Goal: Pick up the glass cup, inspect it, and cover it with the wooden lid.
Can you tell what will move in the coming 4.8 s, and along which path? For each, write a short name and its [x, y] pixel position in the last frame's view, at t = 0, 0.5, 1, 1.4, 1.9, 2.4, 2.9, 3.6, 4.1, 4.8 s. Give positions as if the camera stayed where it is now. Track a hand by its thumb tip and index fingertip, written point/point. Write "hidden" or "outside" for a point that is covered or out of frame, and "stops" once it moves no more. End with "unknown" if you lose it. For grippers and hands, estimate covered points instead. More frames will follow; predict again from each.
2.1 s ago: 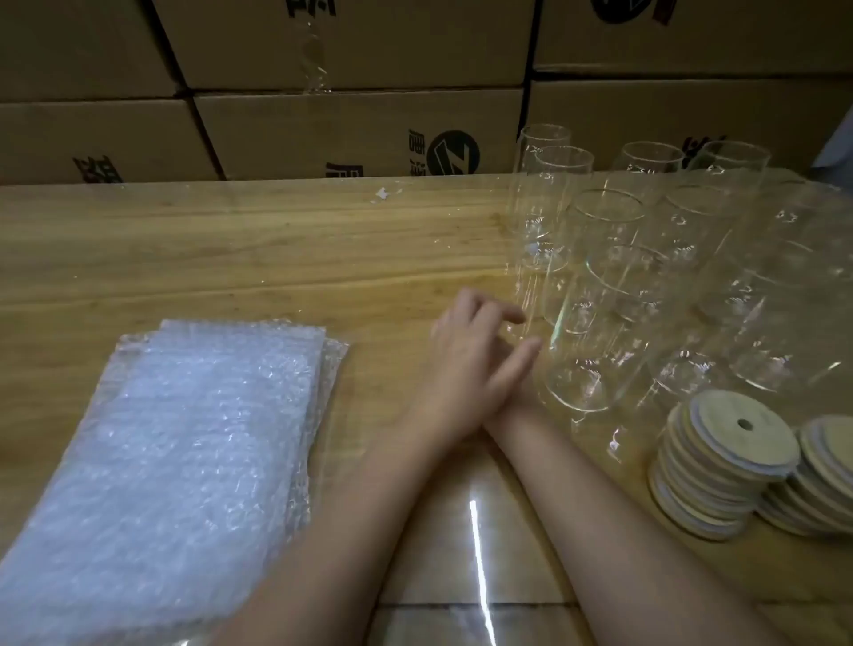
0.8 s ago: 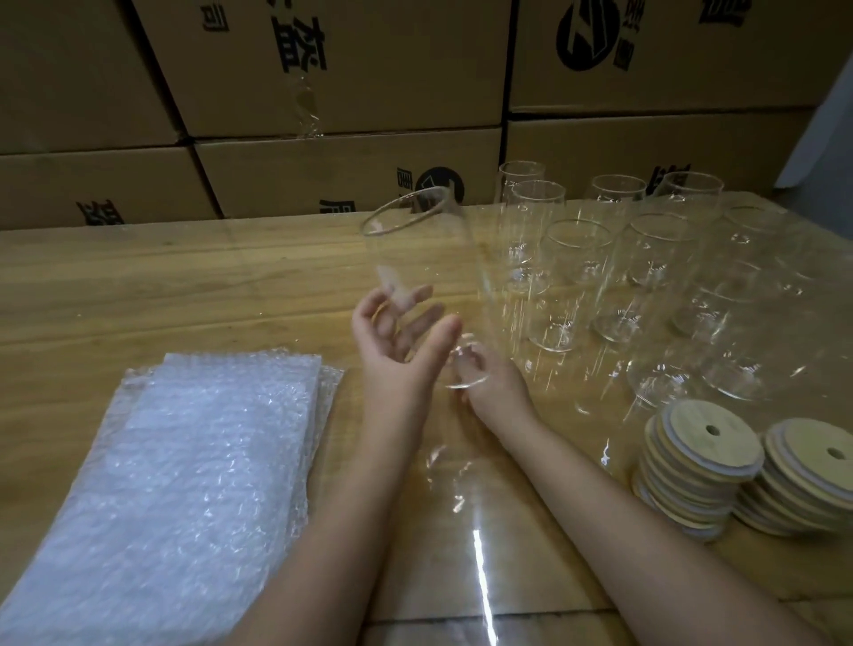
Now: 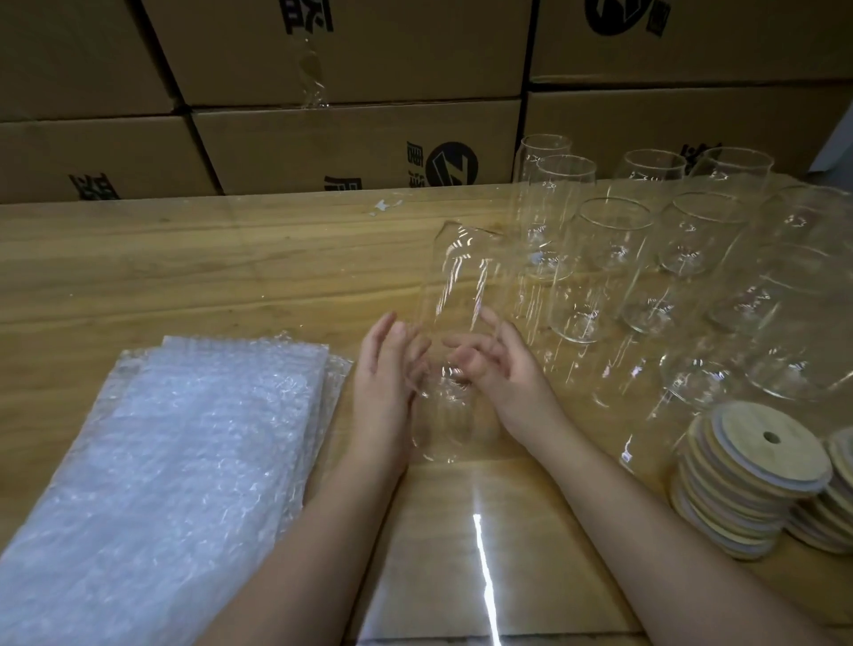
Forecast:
clear glass cup: [457, 314] [443, 310] [435, 323] [431, 324] [454, 353] [431, 326] [434, 330] [441, 344] [434, 326] [462, 314]
left hand: [406, 319]/[401, 310] [373, 314]/[397, 316] [360, 317]/[369, 307] [375, 317]/[372, 309] [387, 326]/[400, 318] [348, 327]/[366, 314] [355, 324]/[368, 315] [362, 334]/[382, 317] [346, 328]/[368, 313] [390, 335]/[424, 329]
right hand: [443, 355]/[470, 308] [494, 320]/[521, 274] [511, 315]/[482, 321] [500, 322]/[511, 279] [527, 308]/[504, 281] [501, 322]/[494, 294] [506, 325]/[513, 284] [508, 317]/[500, 277] [499, 316]/[503, 312] [417, 380]/[472, 301]

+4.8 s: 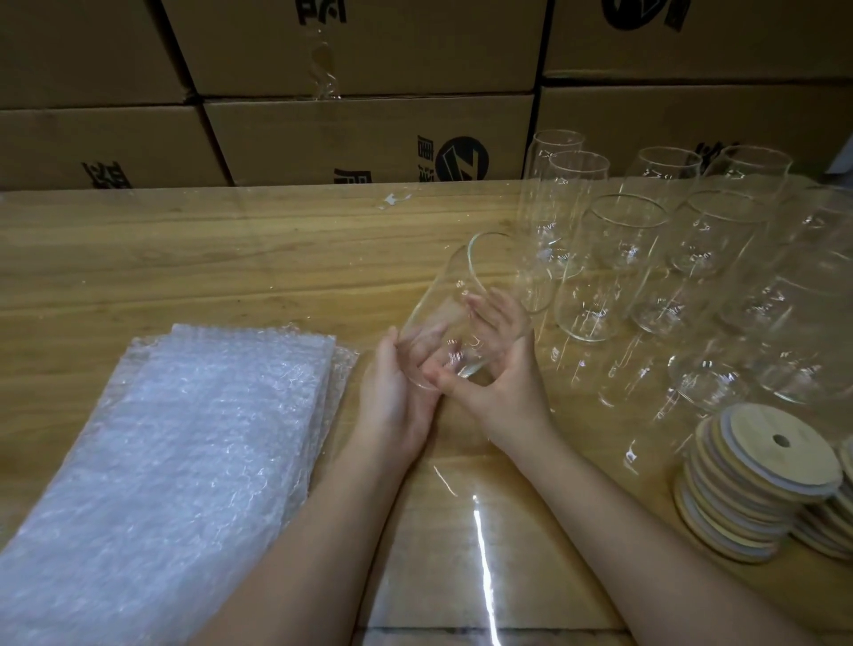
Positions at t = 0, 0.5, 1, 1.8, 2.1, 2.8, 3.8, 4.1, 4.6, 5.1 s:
clear glass cup: [469, 309] [470, 308] [450, 338] [487, 333] [478, 330] [501, 315] [475, 334] [455, 339] [451, 343] [473, 353]
left hand: [397, 329]/[431, 323] [417, 327]/[459, 322] [405, 319]/[430, 314] [417, 314]/[459, 324] [404, 308]/[455, 315] [426, 324]/[457, 317] [478, 336]/[442, 274] [411, 303]/[465, 306] [433, 311]/[409, 257] [502, 351]/[520, 313]
right hand: [424, 374]/[481, 296] [426, 372]/[484, 288] [407, 398]/[462, 306] [429, 369]/[494, 292] [417, 380]/[483, 292] [477, 336]/[540, 283] [482, 335]/[521, 271] [439, 368]/[444, 305] [470, 338]/[484, 273] [523, 294]/[462, 298]

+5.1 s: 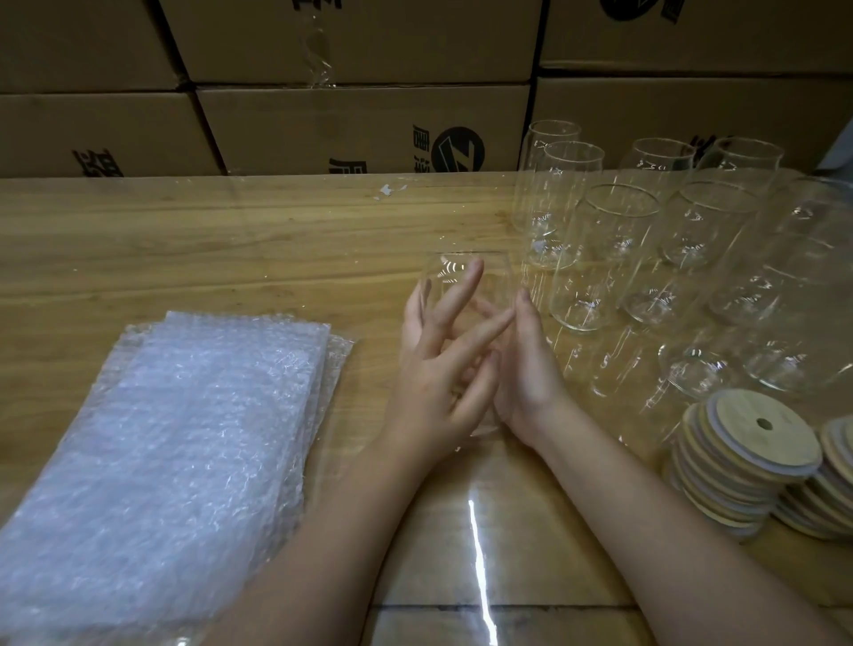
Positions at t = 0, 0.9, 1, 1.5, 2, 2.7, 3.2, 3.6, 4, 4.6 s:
clear glass cup: [467, 341] [486, 318] [484, 319] [477, 319] [481, 315] [478, 318] [477, 321] [475, 318] [472, 319] [480, 322]
round wooden lid: [764, 426] [764, 426] [764, 426] [764, 426] [762, 425] [572, 275] [482, 237] [478, 242] stops
left hand: [494, 338]/[512, 300] [511, 365]/[433, 257] [502, 363]/[430, 261] [504, 357]/[447, 278] [509, 358]/[440, 276] [509, 358]/[433, 281] [499, 358]/[433, 281] [498, 358]/[437, 282] [495, 344]/[437, 279] [519, 265]/[466, 208]
right hand: [517, 283]/[456, 287] [543, 291]/[513, 259] [532, 292]/[497, 270] [512, 315]/[515, 279] [743, 483]/[759, 434] [589, 296]/[602, 252] [503, 215]/[499, 196] [495, 237]/[476, 218] [469, 255]/[467, 227] [443, 361]/[477, 286]

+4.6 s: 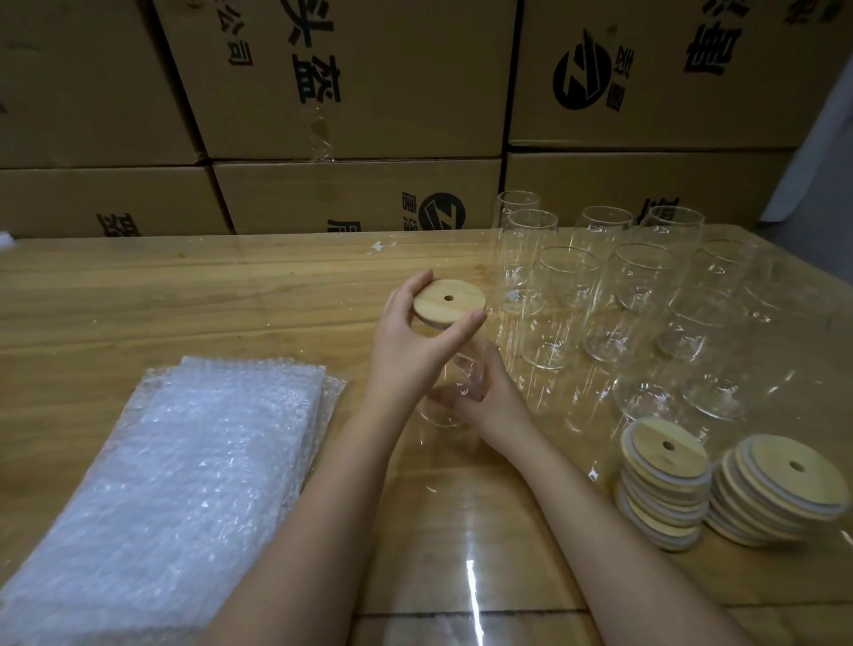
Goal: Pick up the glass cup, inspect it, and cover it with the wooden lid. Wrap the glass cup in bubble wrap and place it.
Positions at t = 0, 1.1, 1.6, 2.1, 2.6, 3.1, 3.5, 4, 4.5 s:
bubble wrap bag: [184, 495] [158, 480] [338, 284] [381, 175] [459, 219] [440, 235] [443, 225] [460, 238] [478, 252]
left hand: [481, 314]/[439, 269] [272, 363]/[288, 369] [368, 261]/[388, 263] [351, 185]/[334, 138] [455, 276]/[443, 246] [358, 231]/[362, 262] [413, 230]/[403, 266] unknown
right hand: [423, 395]/[453, 331] [429, 395]/[459, 332] [474, 273]/[518, 202] [447, 215]/[452, 217] [442, 230]/[463, 255] [498, 241]/[516, 224] [451, 238]/[440, 254] unknown

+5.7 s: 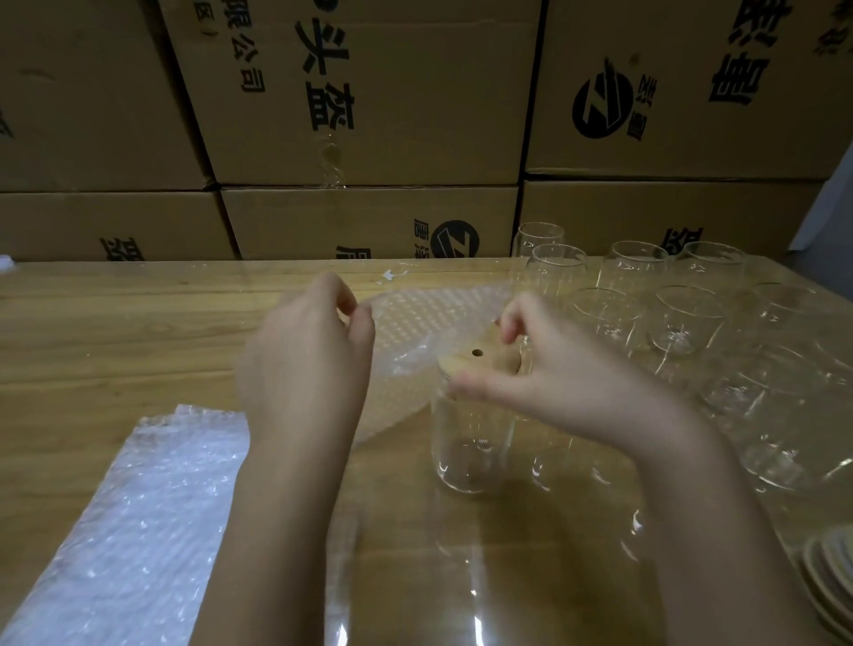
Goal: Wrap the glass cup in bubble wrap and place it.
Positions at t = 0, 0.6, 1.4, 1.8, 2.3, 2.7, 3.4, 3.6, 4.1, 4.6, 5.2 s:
clear glass cup: [473, 426] [475, 399] [509, 299] [532, 288] [489, 305] [479, 305] [466, 366] [465, 388] [467, 407] [465, 397] [455, 406]
round wooden lid: [477, 356] [493, 334] [631, 238] [651, 228] [582, 263] [574, 260] [483, 298] [466, 320] [466, 339] [461, 326] [454, 342]
bubble wrap bag: [407, 349] [392, 341] [431, 350] [442, 354] [447, 336] [452, 329] [461, 371] [462, 392] [468, 394] [464, 374] [454, 387]
left hand: [360, 295]/[349, 310] [328, 294]/[326, 298] [381, 294]/[375, 320] [415, 295]/[410, 329] [496, 338]/[481, 282] [480, 372]/[454, 254] [508, 350]/[452, 263] [491, 356]/[441, 286] [457, 372]/[439, 305] [408, 306]/[416, 306] [408, 310]/[418, 315]
right hand: [445, 374]/[494, 340] [456, 390]/[492, 337] [618, 225]/[605, 218] [610, 248]/[644, 223] [545, 252]/[576, 262] [539, 258]/[568, 256] [457, 303]/[483, 297] [454, 309]/[462, 319] [536, 337]/[518, 337] [539, 283]/[530, 282] [487, 347]/[477, 303]

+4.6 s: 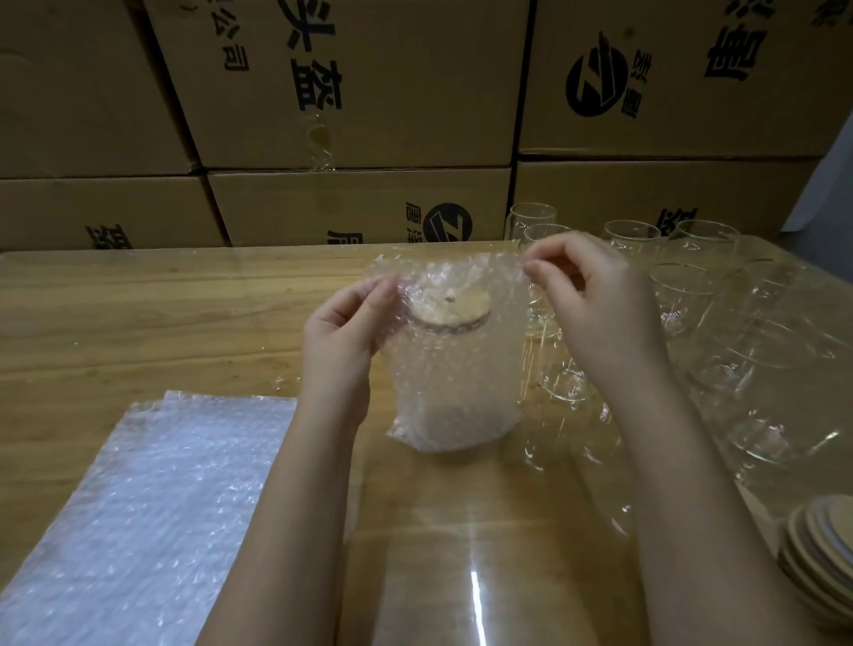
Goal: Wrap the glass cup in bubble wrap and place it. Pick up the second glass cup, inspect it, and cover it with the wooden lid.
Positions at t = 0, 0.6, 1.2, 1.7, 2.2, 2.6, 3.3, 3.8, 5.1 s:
clear glass cup: [453, 376] [443, 385] [437, 383] [444, 380] [429, 370] [343, 304] [327, 324] stops
round wooden lid: [449, 305] [442, 320] [432, 313] [441, 313] [420, 296] [329, 240] [318, 268] [307, 268] [307, 268]
bubble wrap bag: [452, 353] [442, 365] [438, 360] [447, 362] [435, 351] [345, 281] [327, 303] [320, 308] [320, 308]
left hand: [396, 286]/[404, 286] [395, 290]/[405, 294] [394, 315]/[393, 307] [453, 401]/[420, 343] [447, 380]/[403, 313] [367, 310]/[317, 259] [345, 335]/[310, 286] [317, 271]/[250, 222] [435, 442]/[440, 420]
right hand: [528, 259]/[519, 260] [475, 324]/[465, 282] [499, 290]/[496, 286] [505, 358]/[488, 353] [511, 364]/[490, 359] [500, 366]/[477, 365] [482, 371]/[462, 385] [484, 374]/[467, 394] [534, 363]/[622, 346]

